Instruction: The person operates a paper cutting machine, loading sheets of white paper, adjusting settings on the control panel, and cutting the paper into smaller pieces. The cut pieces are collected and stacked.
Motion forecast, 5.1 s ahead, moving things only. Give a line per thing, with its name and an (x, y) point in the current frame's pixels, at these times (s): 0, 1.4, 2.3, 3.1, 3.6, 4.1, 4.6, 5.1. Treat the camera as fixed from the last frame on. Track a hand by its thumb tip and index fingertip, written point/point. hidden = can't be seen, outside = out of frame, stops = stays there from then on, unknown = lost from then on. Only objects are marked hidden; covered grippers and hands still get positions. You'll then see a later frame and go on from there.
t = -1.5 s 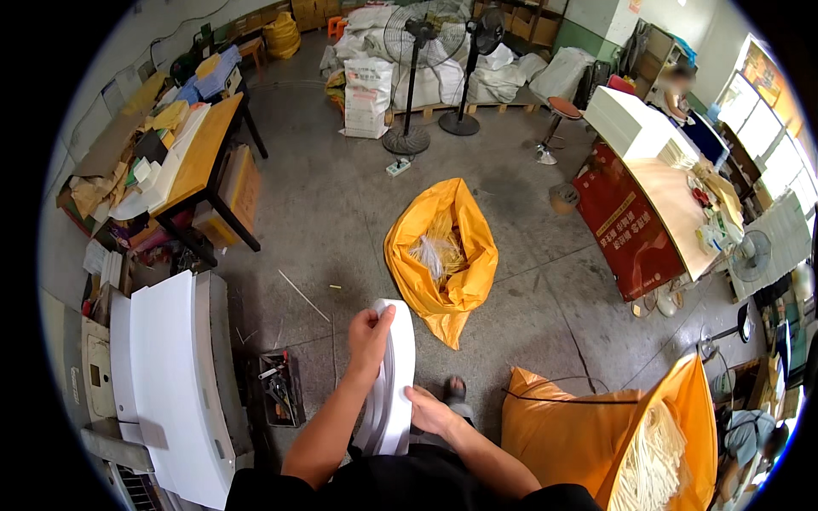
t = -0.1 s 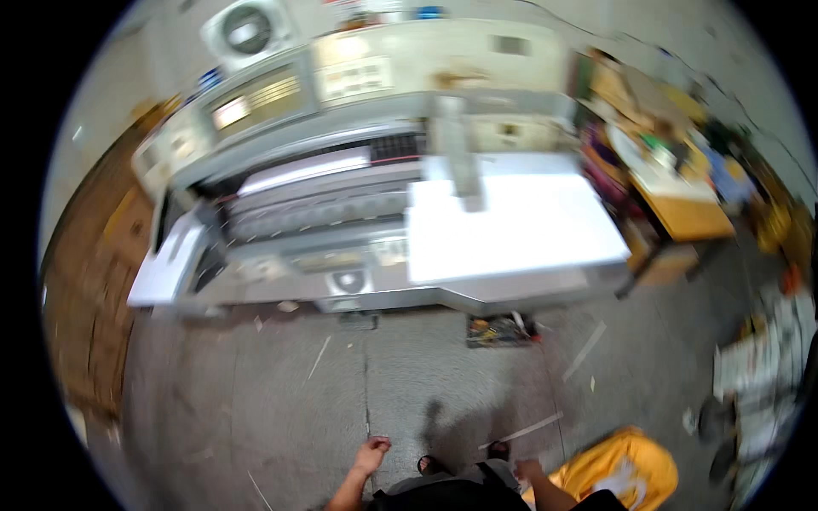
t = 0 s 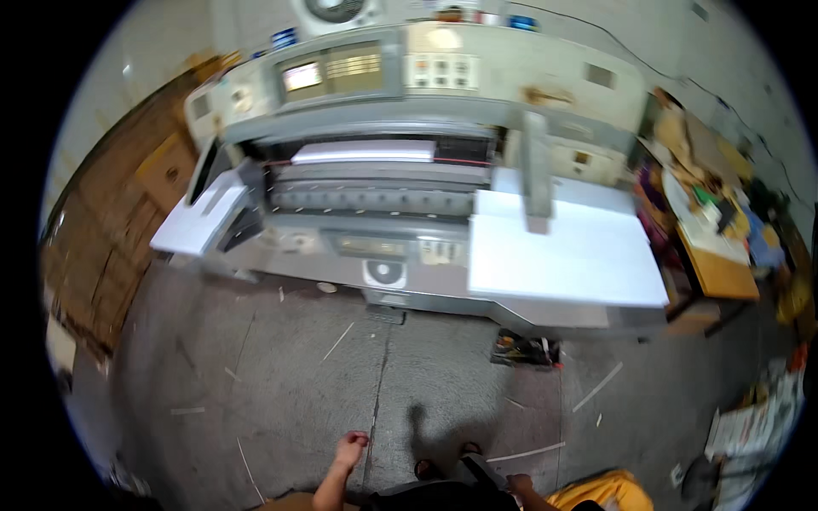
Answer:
left hand: (365, 438)/(367, 437) (277, 243)/(279, 240) (285, 243)/(286, 240) (284, 241)/(286, 239) (286, 236)/(287, 235) (295, 172)/(295, 174) (300, 166)/(299, 168) (295, 173)/(293, 174)
right hand: (502, 485)/(509, 483) (349, 94)/(354, 87) (353, 91)/(358, 86) (373, 91)/(377, 88) (358, 202)/(369, 193) (328, 238)/(337, 226) (350, 219)/(353, 217) (444, 167)/(451, 170)

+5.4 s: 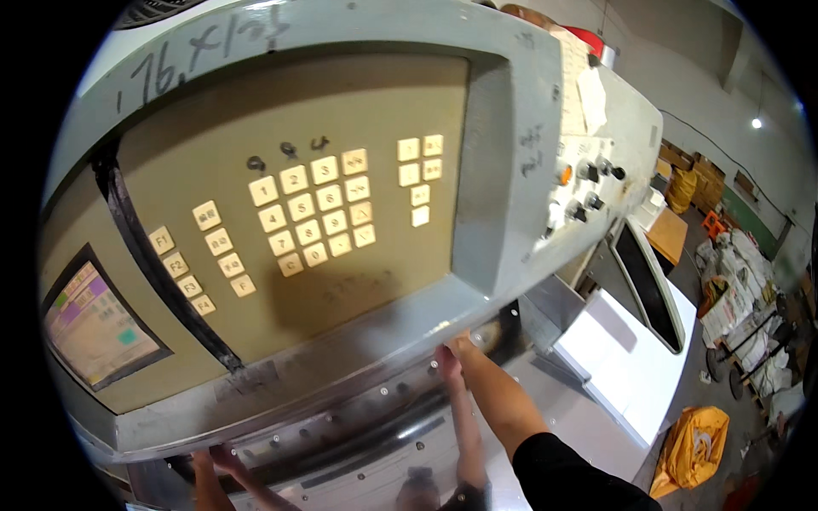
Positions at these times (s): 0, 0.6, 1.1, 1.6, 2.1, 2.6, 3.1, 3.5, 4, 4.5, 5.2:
narrow white paper stack: hidden (452, 476) (494, 447) (506, 356) (504, 317) (505, 304) (500, 297) (495, 291) (490, 284) stops
wide white paper stack: (630, 373) (630, 373) (630, 373) (630, 373) (630, 373) (630, 373) (630, 373) (630, 373) (630, 373) (638, 344) (628, 356)
left hand: (197, 430)/(192, 428) (277, 428)/(259, 410) (447, 453)/(440, 446) (455, 388)/(451, 376) (446, 326)/(444, 316) (450, 295)/(442, 291) (480, 362)/(480, 353) (530, 438)/(530, 425) (517, 437)/(518, 426) (659, 444)/(655, 445) (676, 380)/(674, 377)
right hand: (440, 324)/(445, 318) (588, 488)/(595, 485) outside (512, 421)/(510, 432) (506, 348)/(500, 361) (499, 317)/(491, 329) (480, 296)/(473, 305) (478, 279)/(469, 294) (627, 444)/(619, 451) (692, 323)/(689, 327) (635, 265)/(636, 268)

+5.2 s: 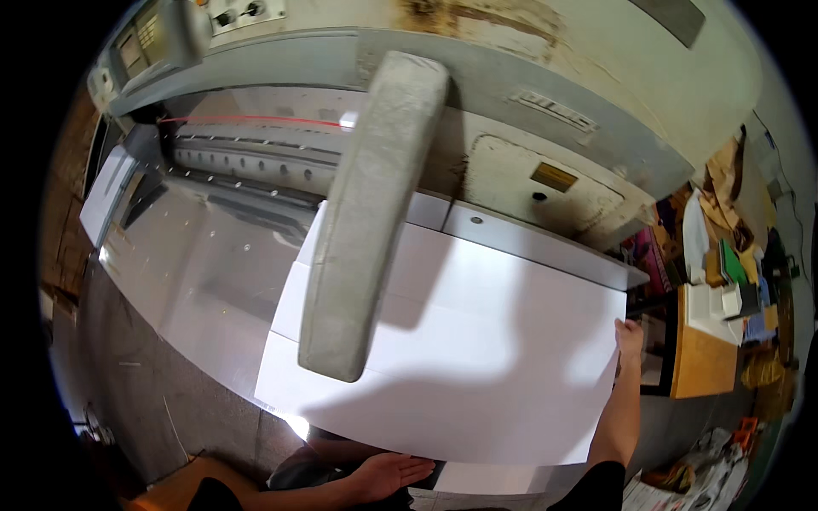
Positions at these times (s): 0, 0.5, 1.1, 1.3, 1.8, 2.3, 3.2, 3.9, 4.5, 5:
narrow white paper stack: (463, 268) (333, 240) (293, 231) (265, 211) (223, 171) (225, 180) (192, 163) (229, 176) (237, 178) (265, 167)
wide white paper stack: (454, 370) (423, 370) (302, 330) (262, 309) (209, 241) (186, 197) (170, 173) stops
left hand: (405, 454)/(424, 454) (371, 437)/(385, 443) (249, 365)/(260, 378) (217, 329)/(225, 345) (178, 226)/(180, 239) (175, 161)/(173, 168) (197, 184)/(204, 170) (245, 162)/(252, 156) (238, 175)/(243, 169) (264, 162)/(268, 158)
right hand: (617, 320)/(616, 326) (590, 327)/(595, 329) (494, 327)/(507, 331) (439, 318)/(458, 321) (320, 260)/(334, 275) (218, 252)/(225, 265) (206, 243)/(220, 239) (224, 262)/(240, 257) (210, 270)/(214, 275) (240, 235)/(233, 238)

